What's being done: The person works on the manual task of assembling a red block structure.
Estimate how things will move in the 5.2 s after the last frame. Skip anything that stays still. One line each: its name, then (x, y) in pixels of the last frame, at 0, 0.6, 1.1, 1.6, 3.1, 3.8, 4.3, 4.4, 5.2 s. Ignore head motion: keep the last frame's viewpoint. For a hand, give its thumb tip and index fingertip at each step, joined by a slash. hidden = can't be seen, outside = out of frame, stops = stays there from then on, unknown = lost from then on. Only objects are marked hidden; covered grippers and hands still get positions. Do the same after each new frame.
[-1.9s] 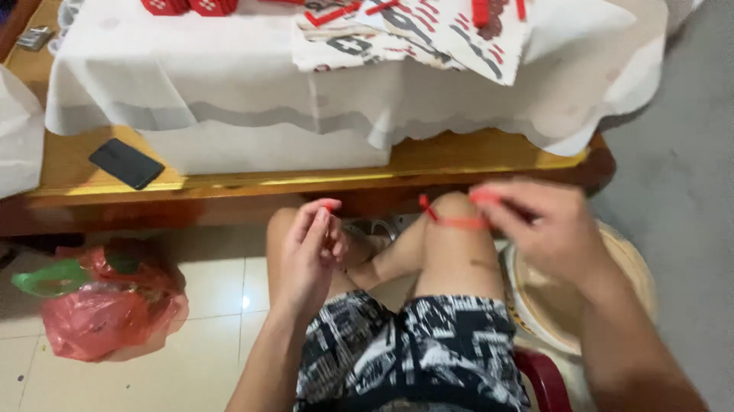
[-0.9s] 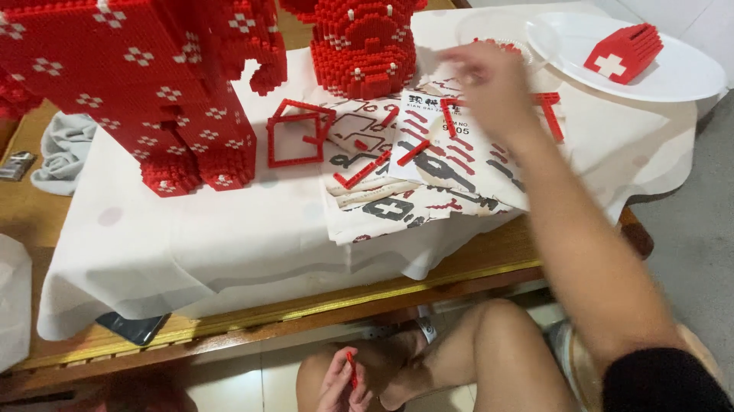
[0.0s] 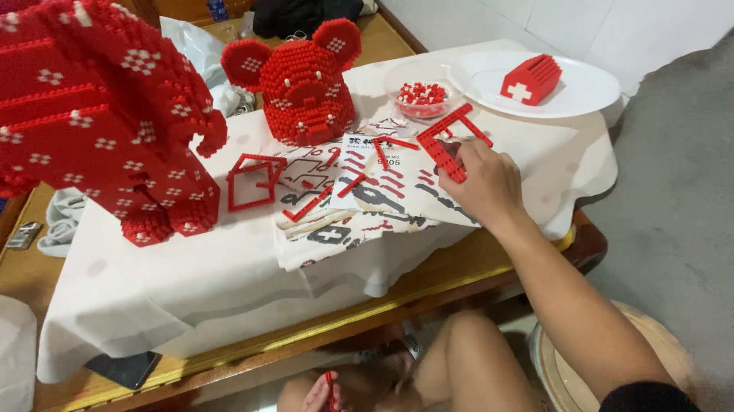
red F-shaped block assembly: (447, 137) (417, 378) outside outside outside outside outside outside outside
short red block strip: (330, 390) outside outside outside outside outside outside outside outside
left hand: (327, 384)/(338, 373) outside outside outside outside outside outside outside outside
right hand: (443, 171)/(464, 173) outside outside outside outside outside outside outside outside

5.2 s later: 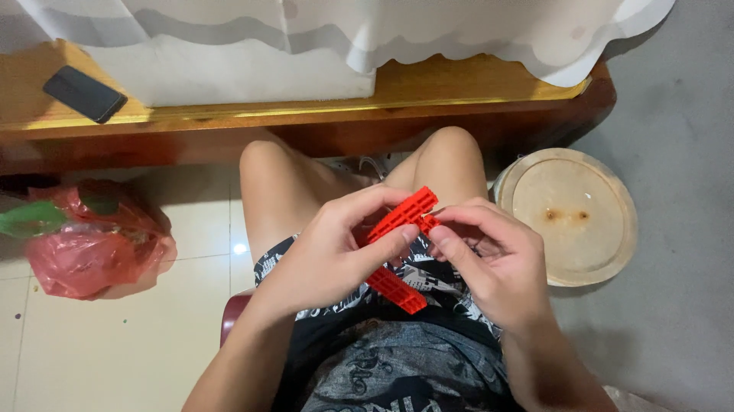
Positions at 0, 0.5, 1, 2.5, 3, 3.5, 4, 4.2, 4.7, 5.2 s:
red F-shaped block assembly: (399, 229) (404, 229) (408, 230) (412, 231) (413, 231) (414, 231) (415, 231) (415, 232) (415, 233) (418, 237)
short red block strip: (432, 225) (443, 222) (449, 221) (453, 227) (453, 228) (452, 230) (454, 230) hidden hidden hidden
left hand: (414, 231)/(428, 211) (422, 227)/(440, 205) (430, 230)/(444, 206) (435, 234)/(451, 208) (434, 234)/(450, 211) (434, 236)/(451, 212) (440, 239)/(454, 212) (441, 238)/(454, 214) (441, 240)/(456, 217) (441, 249)/(454, 217)
right hand: (435, 234)/(431, 222) (447, 230)/(444, 213) (452, 231)/(452, 217) (456, 236)/(456, 221) (456, 237)/(457, 225) (457, 237)/(458, 226) (458, 239)/(457, 228) (456, 240)/(458, 230) stops

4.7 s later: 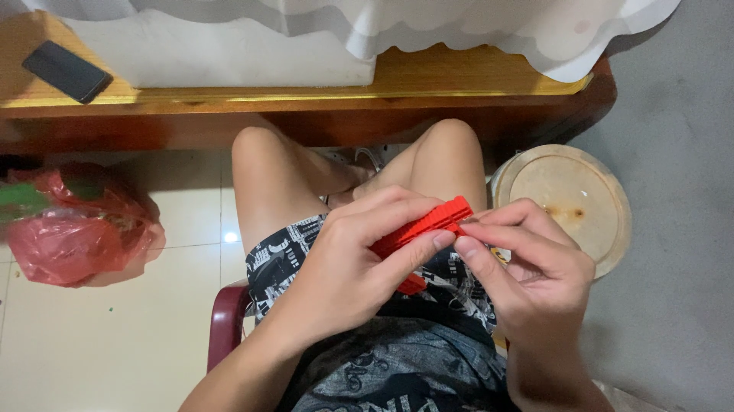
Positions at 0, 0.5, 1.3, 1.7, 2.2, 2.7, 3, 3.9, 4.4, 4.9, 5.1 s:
red F-shaped block assembly: (417, 229) (421, 233) (421, 234) (421, 234) (418, 230) (420, 235) (419, 232) (416, 232) (418, 237) (445, 293) (448, 292)
left hand: (447, 237)/(462, 214) (447, 247)/(461, 213) (449, 243)/(461, 217) (447, 244)/(460, 217) (449, 239)/(461, 215) (433, 231)/(462, 211) (433, 233)/(461, 210) (433, 235)/(446, 214) (419, 252)/(422, 222) (453, 316)/(451, 289) (452, 310)/(451, 286)
right hand: (461, 238)/(461, 228) (461, 241)/(462, 232) (460, 243)/(460, 236) (461, 244)/(461, 236) (458, 240)/(457, 231) (456, 234)/(455, 235) (457, 234)/(457, 235) (446, 235)/(447, 238) (452, 255)/(449, 227) (469, 309)/(470, 278) (472, 306)/(475, 274)

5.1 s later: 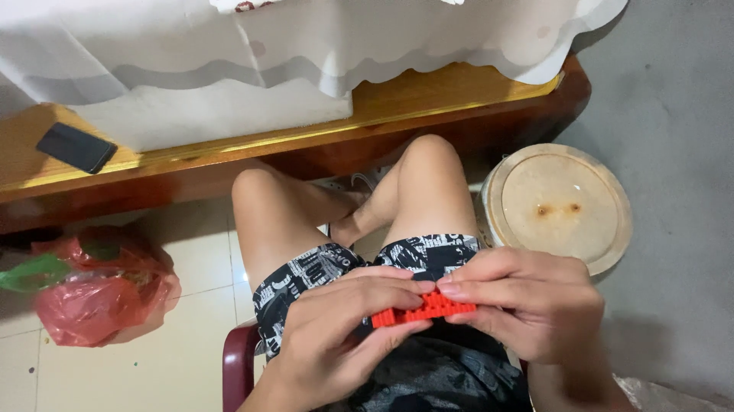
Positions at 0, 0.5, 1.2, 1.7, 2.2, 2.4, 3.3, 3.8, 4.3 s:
red F-shaped block assembly: (422, 307) (416, 276) (420, 286) (431, 279) (376, 249) (331, 179) (162, 118) (212, 72) outside
left hand: (422, 324)/(419, 301) (419, 282)/(408, 243) (428, 307)/(417, 268) (421, 344)/(433, 324) (363, 238)/(365, 226) (312, 178)/(296, 145) (128, 100)/(124, 90) (180, 38)/(180, 26) outside
right hand: (450, 317)/(449, 286) (437, 274)/(425, 261) (439, 299)/(432, 268) (456, 341)/(459, 318) (391, 230)/(385, 220) (345, 150)/(342, 148) outside outside outside

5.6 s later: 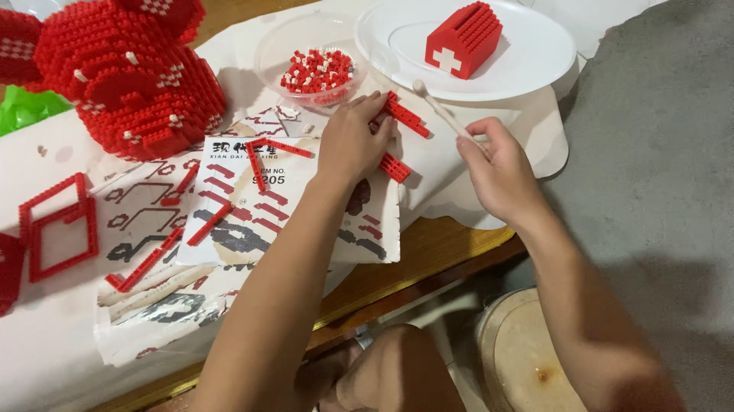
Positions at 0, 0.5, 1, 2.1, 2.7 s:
small white mallet: (445, 114) (429, 96) (413, 103) (448, 67) (442, 73)
right hand: (463, 143)/(463, 141) (450, 123)/(444, 130) (440, 127)/(436, 134) (453, 126)/(463, 145) (454, 130)/(452, 139)

